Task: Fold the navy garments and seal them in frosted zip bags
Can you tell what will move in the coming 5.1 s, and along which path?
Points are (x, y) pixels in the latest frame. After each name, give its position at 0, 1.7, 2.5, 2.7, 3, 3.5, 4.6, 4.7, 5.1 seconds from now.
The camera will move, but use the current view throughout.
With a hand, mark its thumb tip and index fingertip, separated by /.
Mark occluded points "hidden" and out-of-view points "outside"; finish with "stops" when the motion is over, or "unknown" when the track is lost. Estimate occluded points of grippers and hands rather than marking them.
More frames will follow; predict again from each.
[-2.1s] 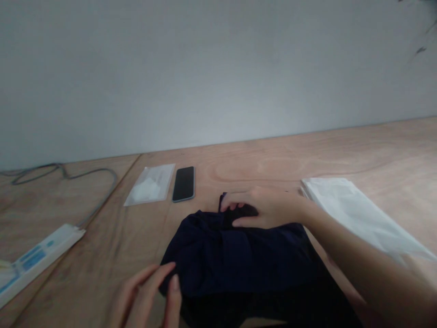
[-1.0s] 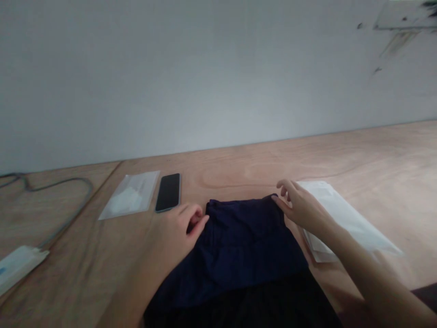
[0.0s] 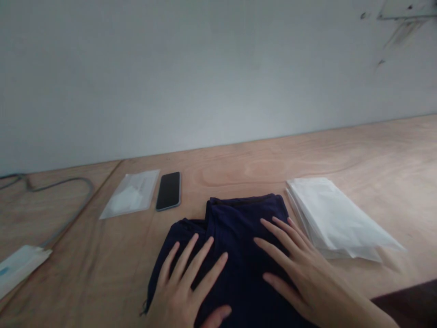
navy garment: (236, 260) (232, 230) (235, 228) (231, 228) (223, 236) (247, 223) (276, 218) (278, 218) (276, 226)
left hand: (223, 296)/(227, 255) (178, 238)/(180, 234) (206, 239)/(217, 237) (182, 251)/(188, 238) unknown
right hand: (271, 273)/(258, 247) (290, 226)/(279, 218) (304, 226)/(289, 225) (291, 218)/(277, 213) (191, 211)/(185, 205) (235, 198)/(232, 198) (287, 195)/(285, 199) (293, 199)/(287, 201) (289, 224)/(280, 211)

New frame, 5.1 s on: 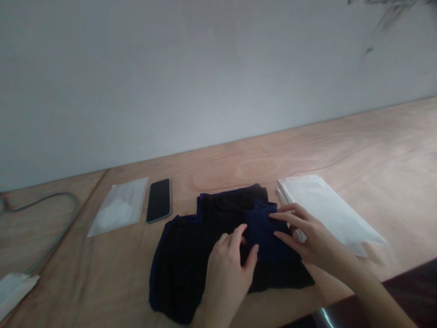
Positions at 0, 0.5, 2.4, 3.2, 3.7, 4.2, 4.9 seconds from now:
navy garment: (266, 235) (221, 244) (230, 241) (219, 237) (228, 245) (224, 245) (224, 248)
frosted zip bag: (314, 199) (314, 199) (259, 201) (235, 211) (236, 214) (238, 220) (235, 238)
left hand: (250, 246)/(247, 227) (203, 259)/(205, 241) (223, 244)/(216, 245) (215, 246)/(206, 233) (215, 250)/(221, 221) (222, 234)/(215, 220) (214, 229)/(219, 226)
right hand: (279, 232)/(270, 218) (234, 240)/(223, 226) (271, 218)/(253, 220) (243, 222)/(230, 225) (245, 236)/(214, 221) (248, 244)/(244, 251) (241, 241)/(244, 251)

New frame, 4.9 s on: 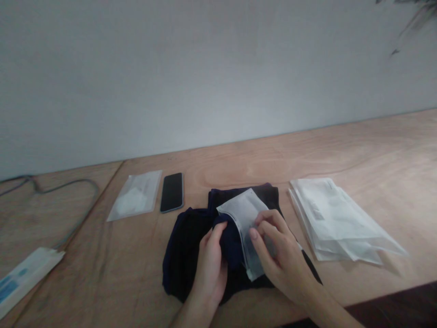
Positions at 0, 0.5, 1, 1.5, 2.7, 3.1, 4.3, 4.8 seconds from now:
navy garment: (236, 239) (248, 239) (248, 237) (246, 237) (252, 252) (247, 252) (252, 168) (256, 171)
black garment: (188, 251) (188, 251) (188, 251) (188, 251) (188, 251) (188, 251) (188, 251) (233, 245)
frosted zip bag: (251, 228) (250, 235) (249, 237) (247, 237) (252, 250) (247, 252) (253, 169) (257, 170)
left hand: (227, 220)/(231, 219) (248, 223)/(247, 226) (253, 225)/(245, 213) (250, 276)/(247, 291) (227, 223)/(222, 233) (217, 223)/(214, 222) (189, 307)/(198, 300) unknown
right hand: (255, 232)/(258, 243) (256, 230)/(250, 205) (255, 235)/(249, 207) (253, 238)/(246, 213) (270, 296)/(254, 304) (254, 285)/(248, 253) (257, 169)/(254, 164) (294, 297)/(270, 273)

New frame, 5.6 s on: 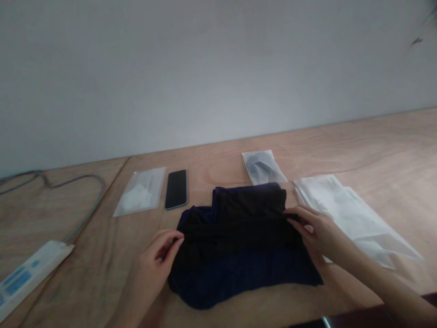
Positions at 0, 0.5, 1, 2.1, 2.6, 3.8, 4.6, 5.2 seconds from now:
black garment: (239, 230) (245, 223) (247, 230) (251, 228) (253, 231) (282, 224) (238, 230) (238, 234)
left hand: (181, 239)/(181, 239) (218, 199)/(220, 193) (214, 231)/(222, 231) (238, 253)/(246, 252) (225, 262)/(224, 254) (265, 235)/(259, 219) (225, 255)/(238, 238) (218, 257)/(230, 241)
right hand: (291, 220)/(283, 216) (281, 191)/(279, 187) (301, 224)/(291, 225) (236, 199)/(231, 201) (221, 207)/(223, 205) (295, 222)/(284, 212) (264, 245)/(248, 238) (305, 203)/(310, 200)

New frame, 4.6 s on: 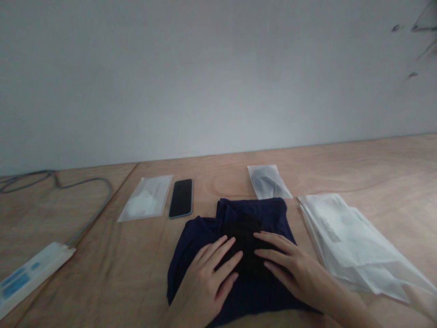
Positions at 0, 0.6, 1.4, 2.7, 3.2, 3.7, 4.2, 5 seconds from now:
black garment: (246, 244) (246, 249) (248, 247) (226, 249) (239, 248) (248, 254) (245, 250) (250, 252)
frosted zip bag: (335, 225) (332, 220) (289, 217) (273, 227) (267, 224) (264, 223) (260, 226) (266, 241)
left hand: (230, 271)/(244, 253) (222, 273)/(236, 255) (223, 261)/(222, 243) (221, 250)/(214, 233) (236, 247)/(227, 236) (240, 254)/(243, 233) (240, 244)/(239, 234) (249, 237)/(246, 227)
right hand: (270, 264)/(254, 254) (312, 221)/(317, 218) (295, 233)/(295, 237) (277, 242)/(255, 236) (261, 244)/(250, 244) (259, 232)/(247, 226) (263, 246)/(264, 254) (260, 259)/(268, 277)

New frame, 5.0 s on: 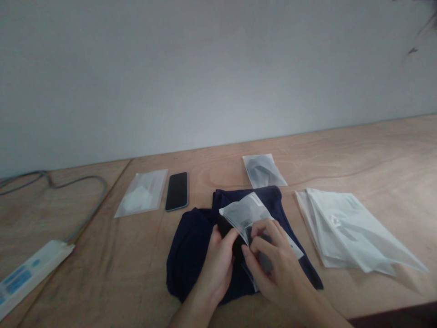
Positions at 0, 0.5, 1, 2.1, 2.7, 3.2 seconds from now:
black garment: (243, 239) (248, 244) (250, 237) (255, 236) stops
frosted zip bag: (254, 228) (252, 241) (253, 235) (258, 239) stops
left hand: (241, 225)/(239, 216) (239, 228)/(233, 225) (238, 225)/(232, 216) (230, 199)/(229, 203) (235, 225)/(234, 233) (247, 273)/(240, 289)
right hand: (251, 245)/(259, 261) (260, 236)/(251, 211) (260, 240)/(253, 213) (234, 195)/(234, 201) (237, 191)/(236, 198) (236, 190)/(237, 198)

